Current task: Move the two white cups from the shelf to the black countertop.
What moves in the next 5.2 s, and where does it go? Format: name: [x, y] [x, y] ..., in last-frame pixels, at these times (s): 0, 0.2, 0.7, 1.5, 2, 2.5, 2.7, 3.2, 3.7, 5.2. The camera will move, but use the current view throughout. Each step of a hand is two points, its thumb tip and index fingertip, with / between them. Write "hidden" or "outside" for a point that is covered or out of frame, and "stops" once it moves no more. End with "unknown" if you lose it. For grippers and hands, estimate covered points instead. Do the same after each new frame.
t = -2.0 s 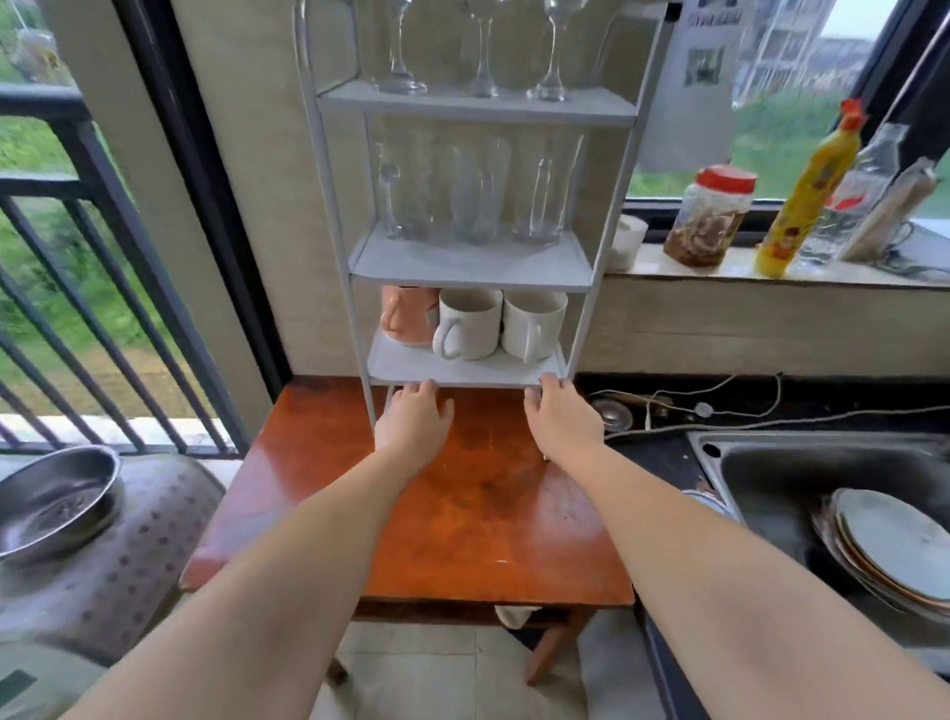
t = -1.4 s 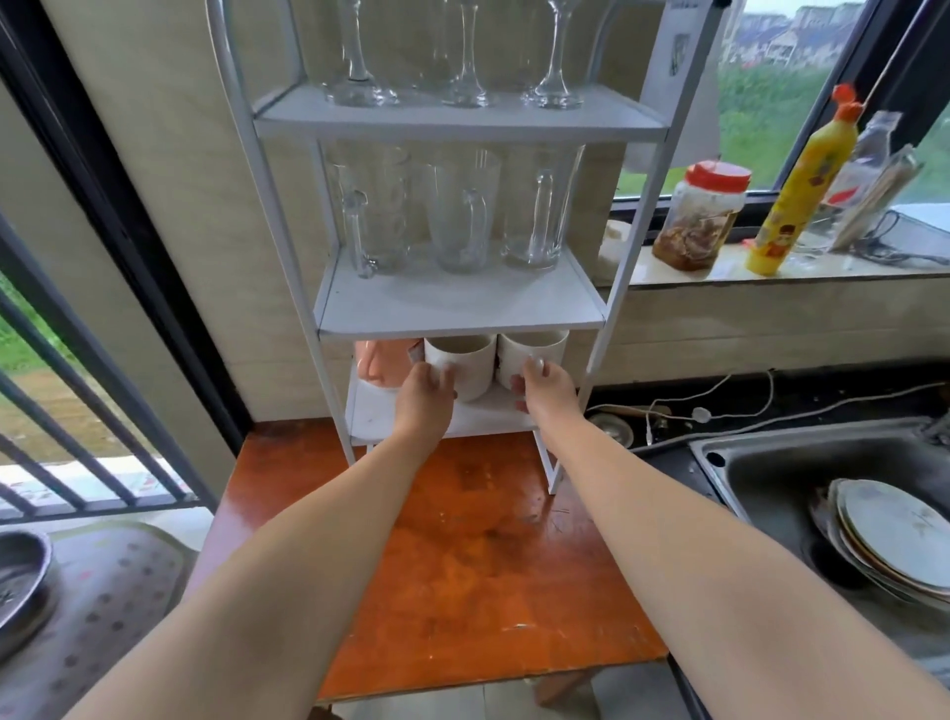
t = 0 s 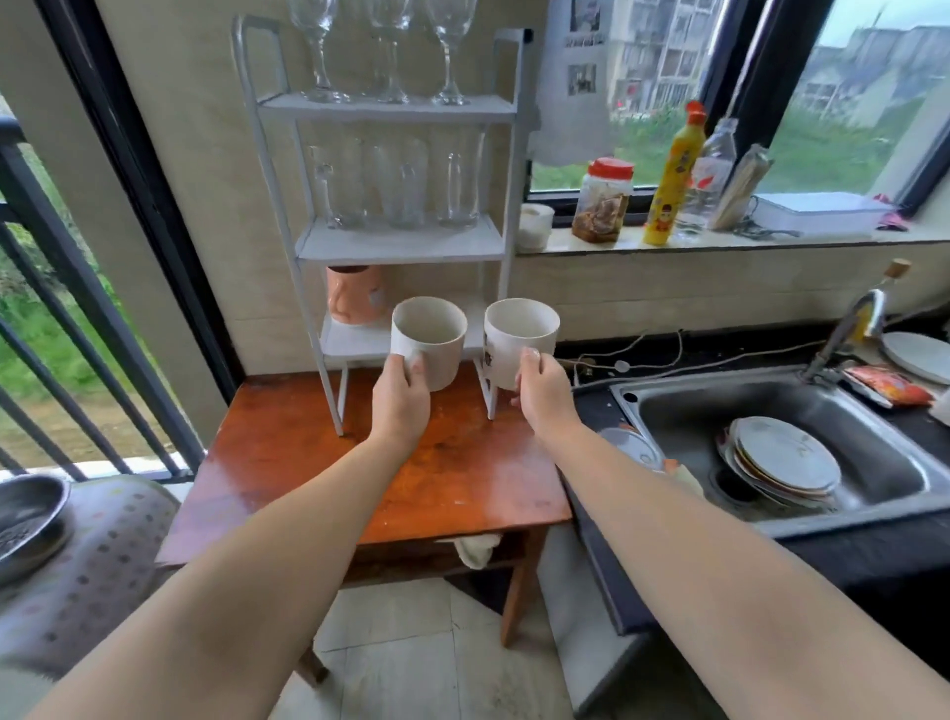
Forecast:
plain white mug: [427, 341] [526, 396] outside hidden hidden hidden hidden hidden hidden hidden
white mug with purple print: [520, 340] [634, 404] outside hidden hidden hidden hidden hidden hidden hidden
left hand: [413, 354]/[417, 377] [508, 410]/[508, 433] [915, 556]/[899, 579] unknown
right hand: [531, 349]/[519, 375] [639, 410]/[627, 438] outside unknown

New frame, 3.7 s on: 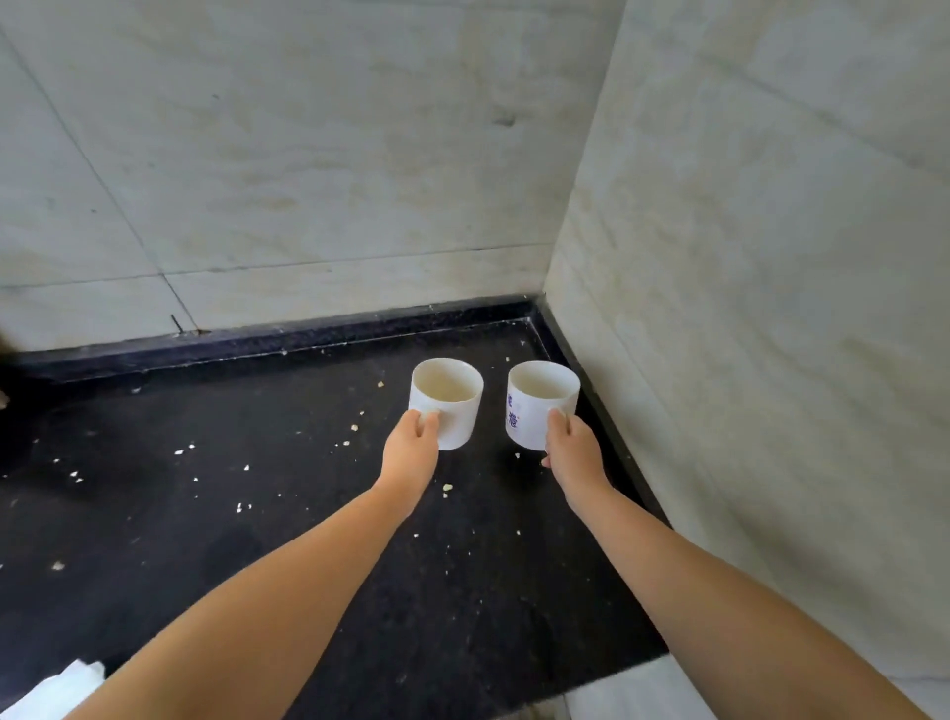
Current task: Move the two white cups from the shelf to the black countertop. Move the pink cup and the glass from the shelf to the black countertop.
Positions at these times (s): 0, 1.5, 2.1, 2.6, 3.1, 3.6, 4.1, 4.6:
plain white mug: [445, 401] [465, 330] [466, 331] [466, 331] hidden hidden hidden hidden
white mug with purple print: [540, 402] [520, 306] [516, 320] hidden hidden hidden hidden hidden
left hand: [429, 414]/[432, 436] [450, 336]/[440, 342] [313, 372]/[295, 349] outside unknown
right hand: [555, 410]/[542, 422] [539, 323]/[536, 331] [357, 361]/[355, 328] outside unknown

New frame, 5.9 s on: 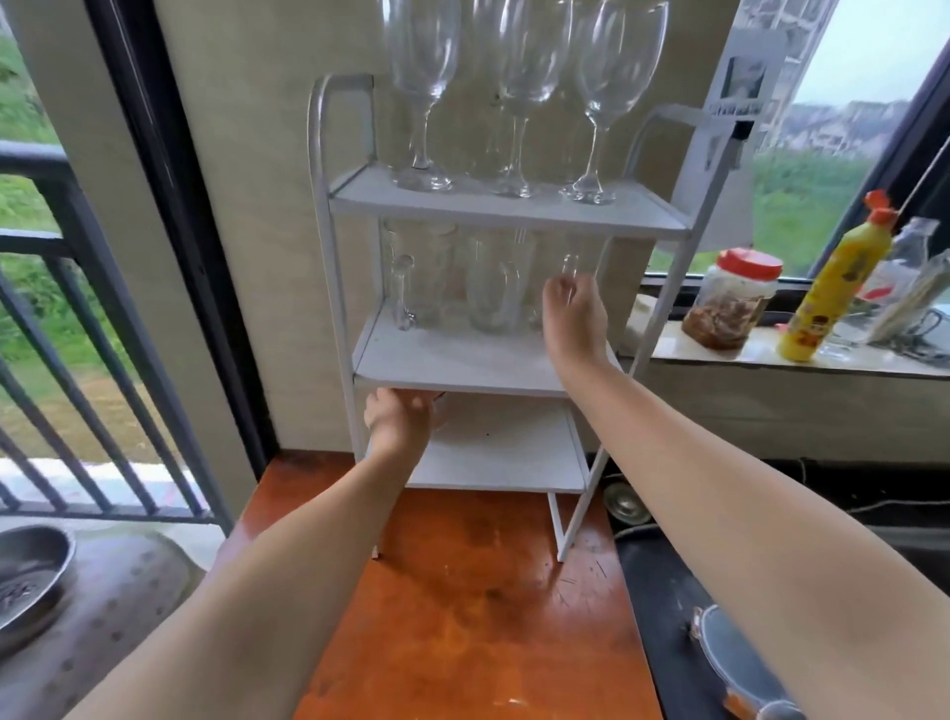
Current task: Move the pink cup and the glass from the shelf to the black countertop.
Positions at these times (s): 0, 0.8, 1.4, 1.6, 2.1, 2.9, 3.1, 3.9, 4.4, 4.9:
pink mug: [416, 405] [423, 427] [438, 500] [476, 582] outside hidden hidden hidden hidden hidden
smooth clear glass mug: [567, 278] [578, 294] [634, 378] [706, 519] outside hidden hidden hidden hidden hidden
left hand: [422, 392]/[408, 399] [403, 421]/[407, 442] [414, 493]/[414, 519] [442, 583]/[441, 607] outside unknown
right hand: [554, 282]/[547, 287] [585, 283]/[571, 308] [645, 363]/[627, 403] [726, 511]/[702, 556] outside unknown

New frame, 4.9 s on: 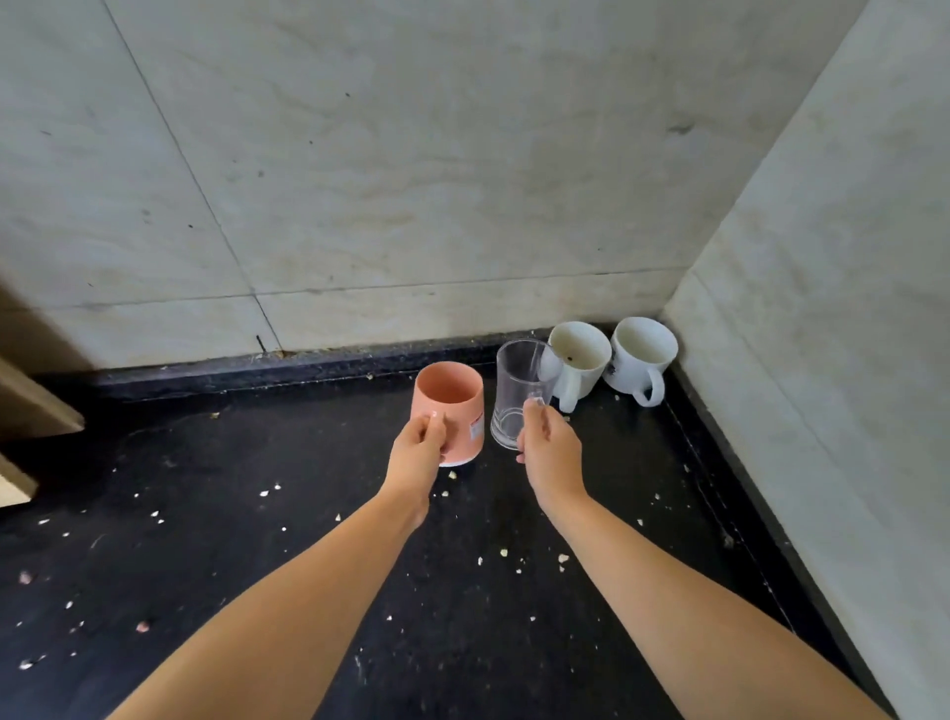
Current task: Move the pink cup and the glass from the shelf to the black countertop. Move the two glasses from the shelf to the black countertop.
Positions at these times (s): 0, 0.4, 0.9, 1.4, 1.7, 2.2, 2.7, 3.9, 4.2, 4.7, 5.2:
pink mug: [448, 411] [458, 375] [455, 377] [461, 372] stops
smooth clear glass mug: [524, 390] [525, 366] [522, 360] stops
left hand: [440, 416]/[451, 435] [450, 381]/[461, 400] [447, 388]/[449, 406] [416, 401]/[402, 386] [284, 508]/[268, 483] outside unknown
right hand: [532, 398]/[520, 438] [529, 374]/[519, 399] [519, 374]/[508, 389] [516, 399]/[519, 363] [422, 509]/[403, 461] outside unknown

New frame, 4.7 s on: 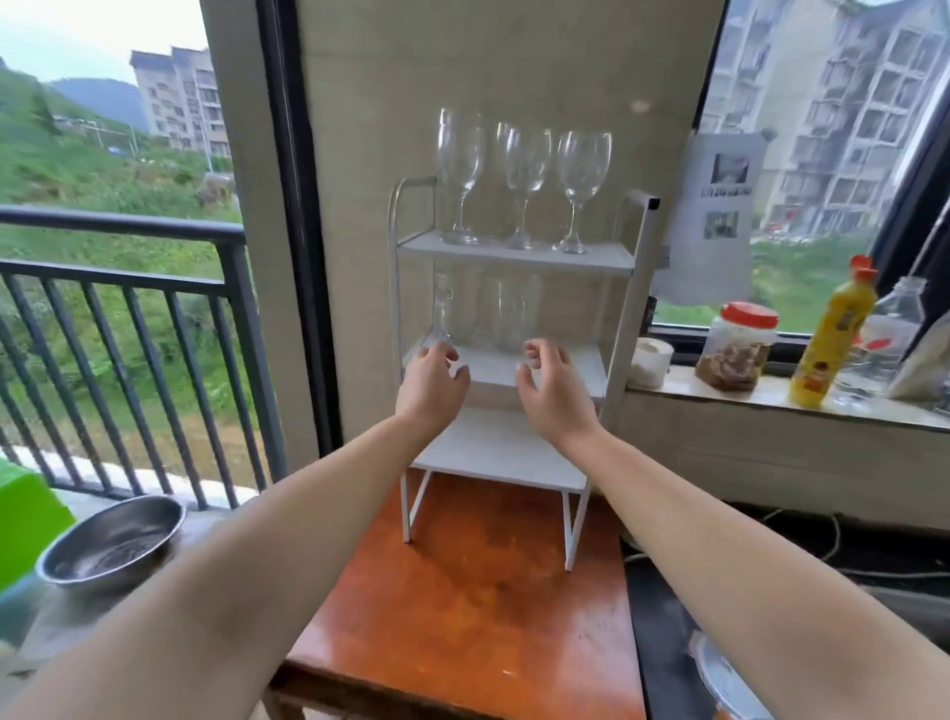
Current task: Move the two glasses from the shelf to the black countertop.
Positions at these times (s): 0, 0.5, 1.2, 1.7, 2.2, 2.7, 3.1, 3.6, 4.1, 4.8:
grid-patterned glass mug: [453, 307] [457, 299] [449, 300] [447, 317] [406, 448] [589, 705] outside hidden hidden hidden
ribbed glass mug: [514, 313] [514, 304] [521, 306] [521, 333] [514, 492] outside hidden hidden hidden hidden
left hand: [462, 366]/[453, 359] [455, 310]/[440, 311] [455, 299]/[456, 314] [445, 310]/[450, 325] [411, 424]/[426, 458] [561, 633]/[571, 678] outside unknown
right hand: [520, 366]/[528, 347] [512, 308]/[511, 326] [533, 303]/[518, 319] [536, 323]/[523, 342] [542, 471]/[517, 497] outside outside unknown

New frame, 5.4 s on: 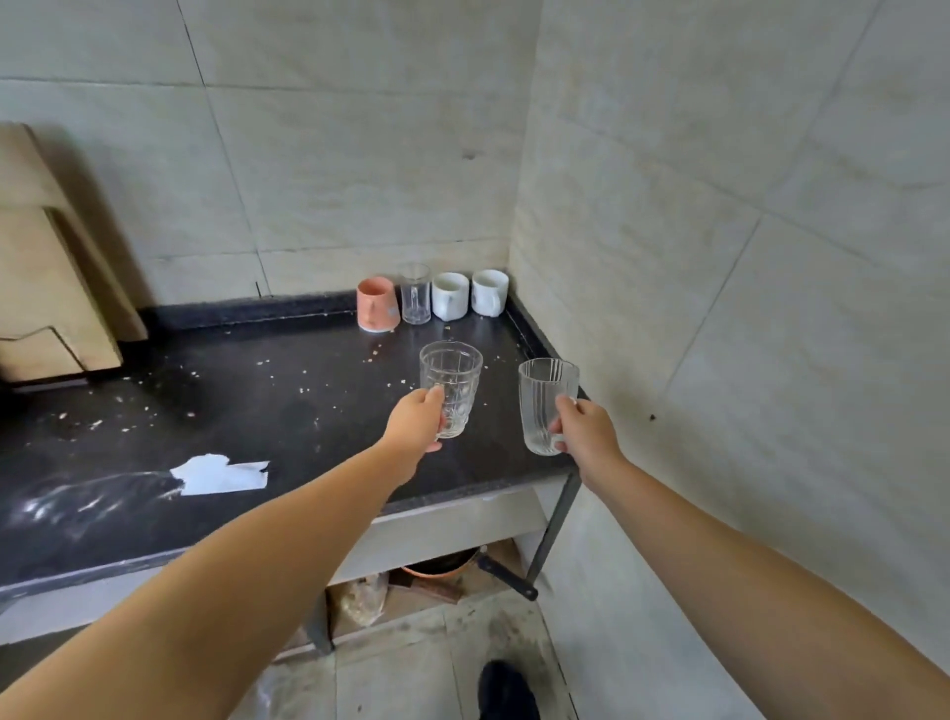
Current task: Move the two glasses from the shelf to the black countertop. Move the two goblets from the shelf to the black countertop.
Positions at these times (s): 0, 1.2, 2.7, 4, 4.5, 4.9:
grid-patterned glass mug: [450, 387] [471, 299] [490, 314] hidden hidden hidden
ribbed glass mug: [548, 404] [506, 302] [525, 313] hidden hidden hidden
left hand: [437, 388]/[442, 406] [470, 327]/[478, 328] [217, 537]/[202, 532] unknown
right hand: [560, 396]/[552, 425] [512, 315]/[502, 325] [306, 457]/[292, 449] unknown

